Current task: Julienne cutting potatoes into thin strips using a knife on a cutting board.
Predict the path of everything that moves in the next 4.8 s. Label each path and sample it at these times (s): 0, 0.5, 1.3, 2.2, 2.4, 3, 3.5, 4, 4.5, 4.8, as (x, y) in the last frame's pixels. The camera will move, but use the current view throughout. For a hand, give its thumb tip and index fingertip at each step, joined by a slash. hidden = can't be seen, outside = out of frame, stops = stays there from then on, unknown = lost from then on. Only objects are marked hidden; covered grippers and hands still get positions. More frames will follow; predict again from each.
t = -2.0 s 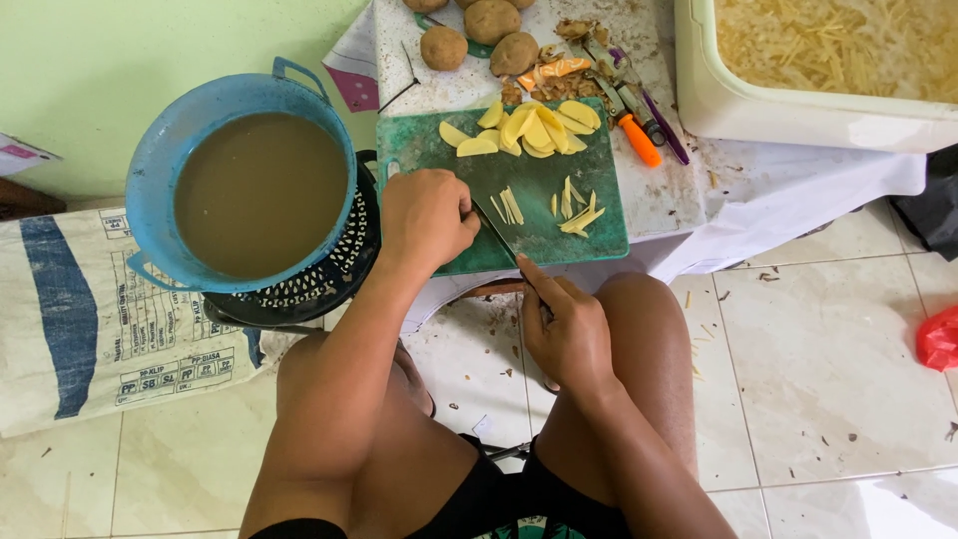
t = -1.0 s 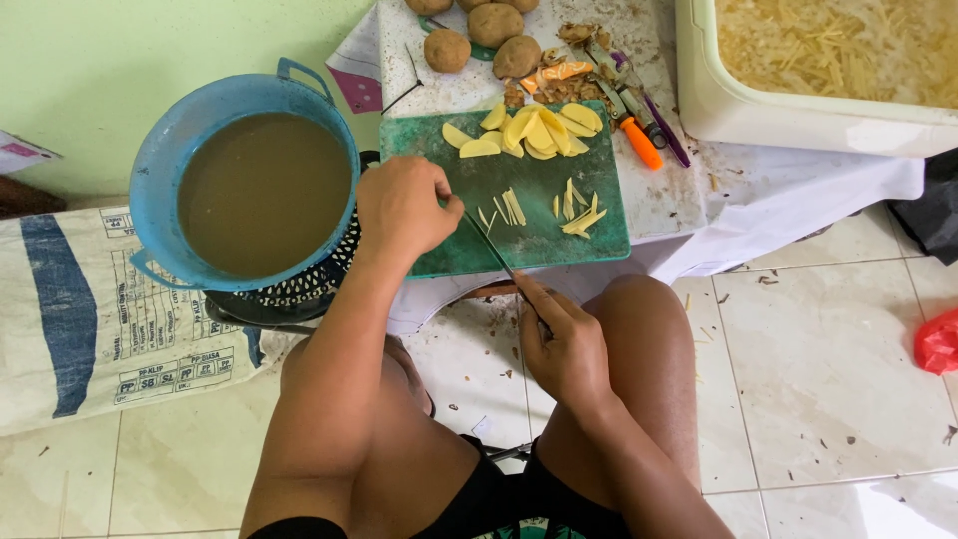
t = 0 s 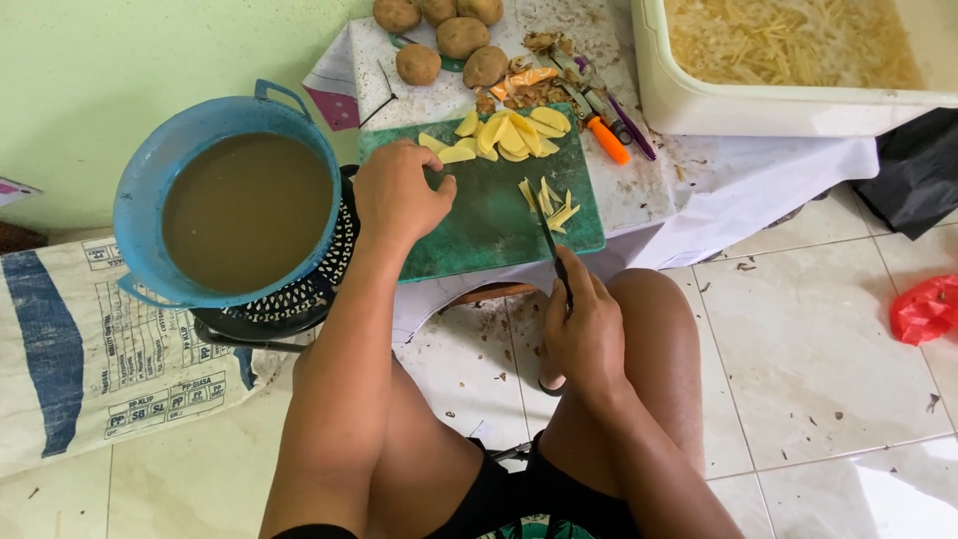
black-handled knife: (555, 252) (572, 234) (543, 247) (509, 261) (509, 259) (499, 255) (495, 255) stops
half-moon potato slice: (457, 154) (450, 156) (456, 171) (472, 231) stops
left hand: (444, 182)/(435, 172) (441, 169)/(441, 154) (453, 173)/(455, 174) (461, 232)/(456, 211) (462, 229)/(462, 224) (467, 230)/(466, 237) stops
right hand: (562, 284)/(558, 247) (581, 276)/(587, 236) (559, 283)/(559, 245) (523, 293)/(513, 256) (523, 290)/(513, 254) (517, 297)/(502, 257) stops

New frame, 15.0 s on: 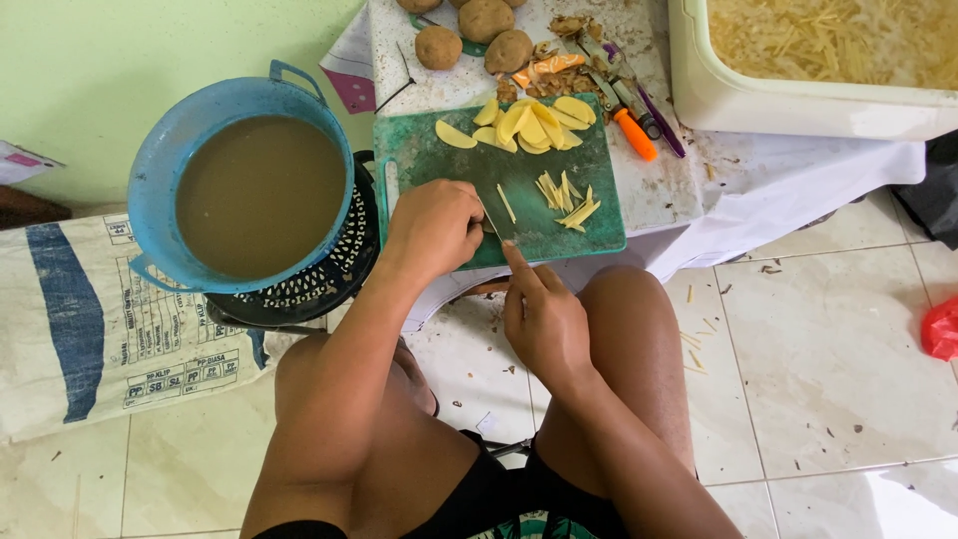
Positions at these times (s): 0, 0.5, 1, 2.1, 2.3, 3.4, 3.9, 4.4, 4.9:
black-handled knife: (501, 241) (499, 239) (499, 239) (524, 235) (508, 239) (496, 236) stops
right hand: (520, 286)/(505, 245) (516, 282)/(502, 241) (516, 283)/(502, 241) (536, 281)/(528, 235) (525, 285)/(512, 242) (512, 281)/(499, 237) stops

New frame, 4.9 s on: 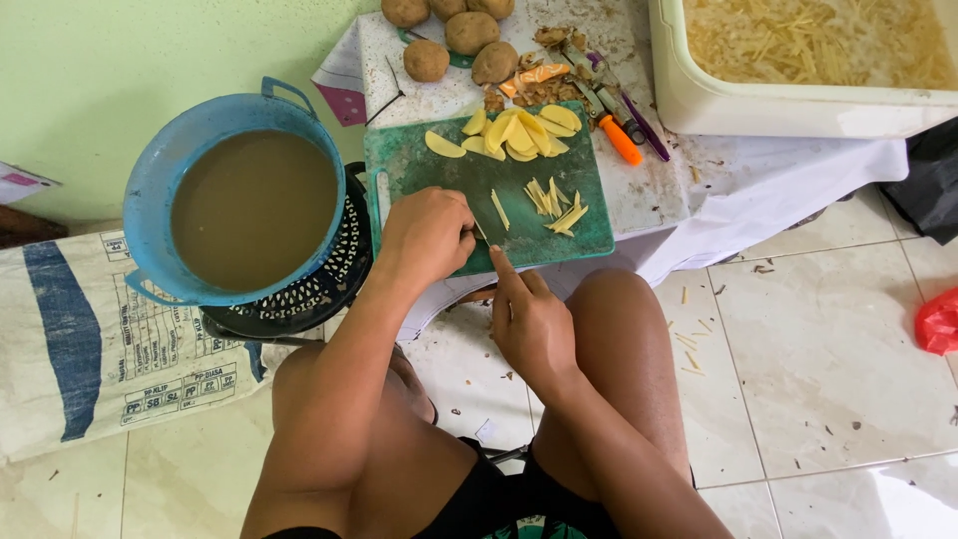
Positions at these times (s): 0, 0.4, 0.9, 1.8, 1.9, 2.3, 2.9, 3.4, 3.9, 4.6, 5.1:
black-handled knife: (489, 247) (492, 250) (512, 239) (492, 250) (491, 249) (490, 250) (488, 250) (490, 251) (490, 252) (491, 258) (506, 242)
right hand: (507, 290)/(493, 247) (511, 294)/(496, 254) (529, 284)/(516, 241) (508, 294)/(495, 252) (507, 294)/(493, 253) (509, 297)/(495, 254) (506, 294)/(493, 251) (510, 297)/(494, 255) (509, 296)/(495, 253) (511, 302)/(496, 260) (521, 285)/(510, 245)

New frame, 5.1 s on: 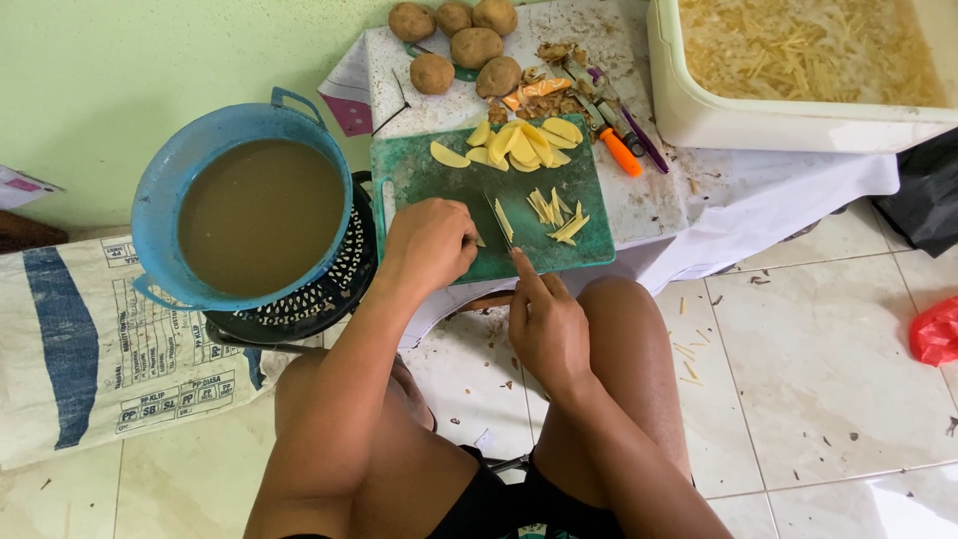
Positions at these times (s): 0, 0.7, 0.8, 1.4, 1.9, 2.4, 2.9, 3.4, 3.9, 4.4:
black-handled knife: (510, 249) (494, 262) (492, 260) (493, 262) (490, 254) (491, 254) (492, 260) (491, 256) (492, 259) (508, 252)
right hand: (526, 291)/(515, 251) (510, 305)/(497, 265) (509, 305)/(496, 265) (511, 307)/(496, 264) (507, 298)/(492, 255) (508, 298)/(494, 256) (512, 303)/(497, 264) (507, 300)/(493, 258) (511, 303)/(496, 263) (522, 295)/(511, 254)

